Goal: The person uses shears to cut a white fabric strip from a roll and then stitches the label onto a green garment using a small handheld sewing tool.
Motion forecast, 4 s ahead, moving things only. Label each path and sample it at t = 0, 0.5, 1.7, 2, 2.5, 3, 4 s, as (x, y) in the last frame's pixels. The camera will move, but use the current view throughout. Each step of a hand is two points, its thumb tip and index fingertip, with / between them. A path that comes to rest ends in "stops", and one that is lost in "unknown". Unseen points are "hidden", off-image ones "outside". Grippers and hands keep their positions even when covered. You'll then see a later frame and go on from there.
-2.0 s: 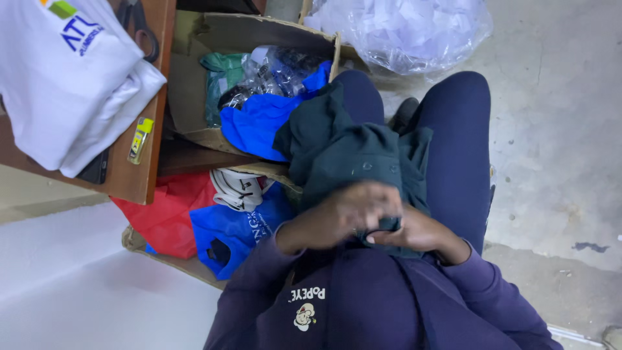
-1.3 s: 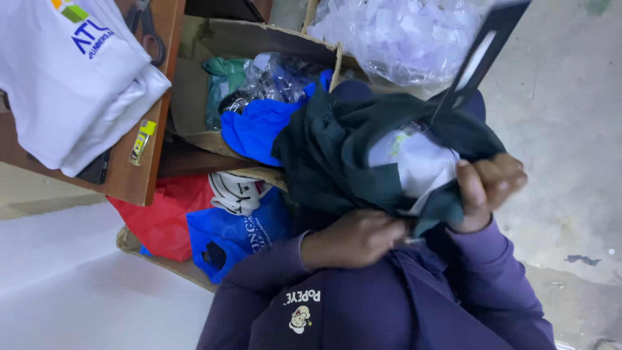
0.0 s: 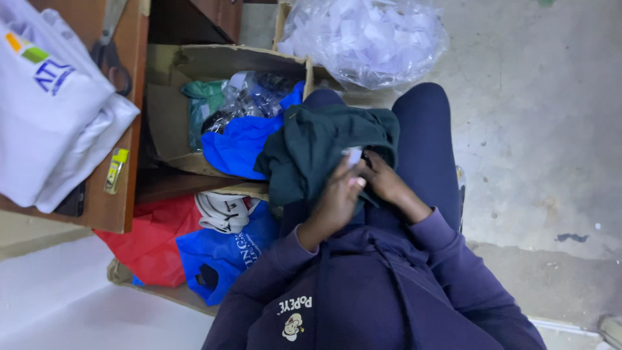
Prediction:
dark green polo shirt: (326, 148) (321, 146) (345, 147) (351, 131) (330, 138) (302, 141) (307, 150)
pink thread snips: hidden hidden (384, 197) (329, 163) (329, 154) (315, 145) (358, 166)
white backing fabric: (353, 156) (356, 174) (431, 153) (388, 162) (373, 157) (360, 145) (398, 141)
left hand: (364, 180)/(365, 165) (354, 160)/(360, 148) (372, 218)/(390, 206) (355, 170)/(350, 144) (365, 159)/(347, 153) (346, 141)/(333, 140) (380, 173)/(374, 144)
right hand: (355, 166)/(363, 151) (357, 163)/(362, 152) (470, 113)/(484, 121) (408, 155)/(414, 142) (441, 124)/(439, 114) (383, 141)/(394, 133) (366, 212)/(387, 164)

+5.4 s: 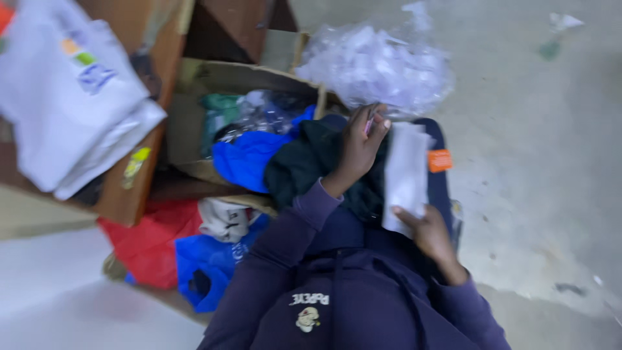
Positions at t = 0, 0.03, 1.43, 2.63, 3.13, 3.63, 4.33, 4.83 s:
dark green polo shirt: (316, 165) (315, 166) (330, 172) (336, 162) (328, 159) (332, 158) (341, 166) (335, 167)
pink thread snips: (370, 122) (357, 122) (108, 202) stops
large black-handled scissors: (146, 53) (146, 53) (148, 51) (430, 183) (419, 170) (383, 150) (339, 243) (338, 242)
white backing fabric: (406, 177) (409, 177) (419, 184) (425, 183) (416, 181) (426, 187) (437, 172) (419, 171)
left hand: (386, 124)/(383, 109) (372, 120)/(369, 105) (166, 82)/(149, 60) (407, 196)/(415, 185) (391, 185)/(387, 167) (386, 196)/(375, 192) (315, 270)/(307, 262) (314, 264)/(307, 263)
right hand: (395, 211)/(401, 216) (395, 210)/(401, 216) (405, 214)/(402, 206) (409, 200)/(409, 191) (404, 202)/(400, 208) (412, 207)/(410, 204) (407, 192)/(408, 199) (404, 187)/(407, 184)

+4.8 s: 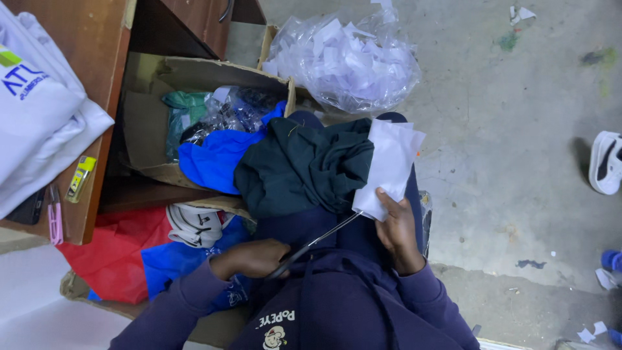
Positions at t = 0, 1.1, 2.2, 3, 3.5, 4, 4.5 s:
dark green polo shirt: (306, 167) (304, 163) (302, 164) (311, 154) (321, 159) (322, 164) (325, 164)
large black-handled scissors: (313, 243) (343, 207) (359, 182) (324, 190) (325, 208) (329, 221) (348, 212)
white backing fabric: (389, 167) (383, 172) (387, 169) (392, 185) (411, 197) (428, 200) (421, 197)
left hand: (290, 267)/(282, 266) (326, 237)/(324, 241) (349, 210)/(344, 210) (291, 190)/(286, 186) (295, 213)/(294, 207) (301, 237)/(304, 226) (323, 230)/(326, 219)
right hand: (375, 184)/(378, 181) (354, 199)/(358, 193) (352, 201)/(352, 194) (402, 189)/(381, 173) (398, 188)/(399, 183) (422, 188)/(423, 189) (409, 196)/(418, 193)

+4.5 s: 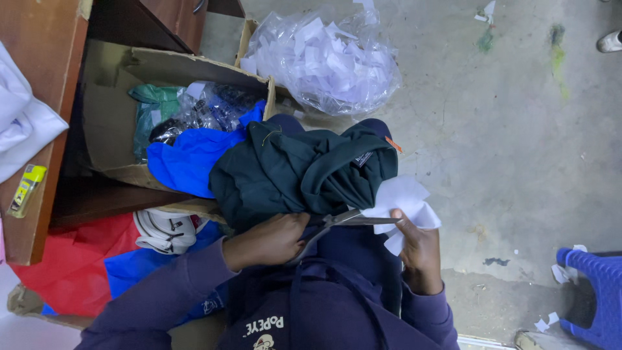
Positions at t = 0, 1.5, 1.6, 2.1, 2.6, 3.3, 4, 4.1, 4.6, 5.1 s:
dark green polo shirt: (306, 173) (305, 172) (307, 171) (306, 158) (288, 167) (284, 162) (299, 166) (301, 163) (301, 166) (298, 169)
large black-handled scissors: (329, 222) (317, 225) (317, 224) (284, 181) (350, 150) (351, 153) (328, 220) (318, 231) (313, 238) (321, 234)
white backing fabric: (402, 209) (388, 225) (408, 218) (344, 209) (393, 199) (378, 198) (393, 199) (396, 196) (393, 198) (383, 215)
left hand: (303, 242)/(306, 229) (283, 217)/(280, 222) (280, 229)/(281, 227) (292, 229)/(293, 222) (351, 187)/(334, 170) (349, 184)/(335, 168) (316, 247)/(306, 240) (301, 261)/(291, 254) (291, 258)/(289, 260) (296, 258)/(290, 256)
right hand: (391, 207)/(399, 204) (398, 216)/(391, 206) (417, 211)/(411, 199) (342, 243)/(362, 242) (396, 220)/(397, 212) (357, 225)/(364, 205) (380, 207)/(378, 186) (384, 203)/(382, 181) (374, 213)/(376, 192) (354, 232)/(355, 221)

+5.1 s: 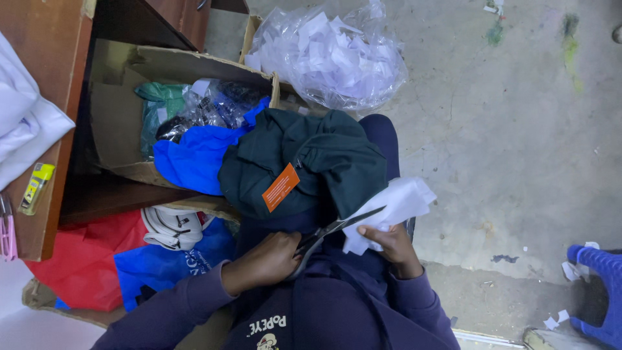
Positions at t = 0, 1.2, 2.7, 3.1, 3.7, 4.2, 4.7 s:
large black-handled scissors: (326, 231) (320, 210) (308, 225) (299, 124) (337, 103) (327, 97) (298, 88)
white backing fabric: (389, 212) (363, 231) (333, 231) (412, 183) (358, 82) hidden hidden
left hand: (301, 254)/(295, 252) (288, 210)/(285, 202) (287, 246)/(283, 246) (320, 154)/(322, 148) (347, 144)/(353, 146) (340, 131)/(345, 133) (309, 118)/(324, 123)
right hand: (360, 229)/(360, 218) (369, 226)/(362, 209) (326, 234)/(330, 229) (413, 174)/(421, 157) (353, 76)/(355, 71) (337, 75)/(338, 71) (347, 76)/(342, 78)

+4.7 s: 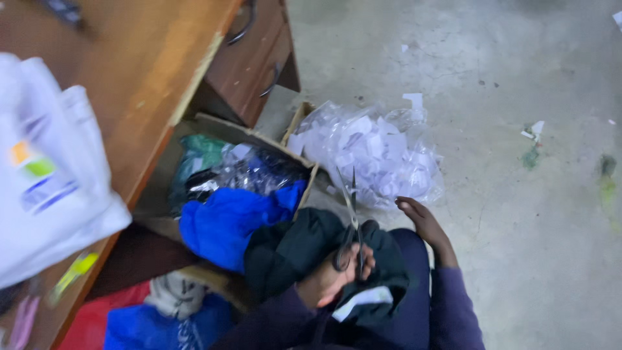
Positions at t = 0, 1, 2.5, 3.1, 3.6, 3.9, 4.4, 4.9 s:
dark green polo shirt: (316, 262) (335, 273) (341, 301) (345, 296) (346, 290) (345, 291) (341, 285) (336, 294)
large black-handled scissors: (355, 224) outside outside stops
left hand: (356, 246)/(369, 253) outside outside outside outside outside outside outside
right hand: (402, 204)/(395, 200) outside outside outside outside outside outside outside

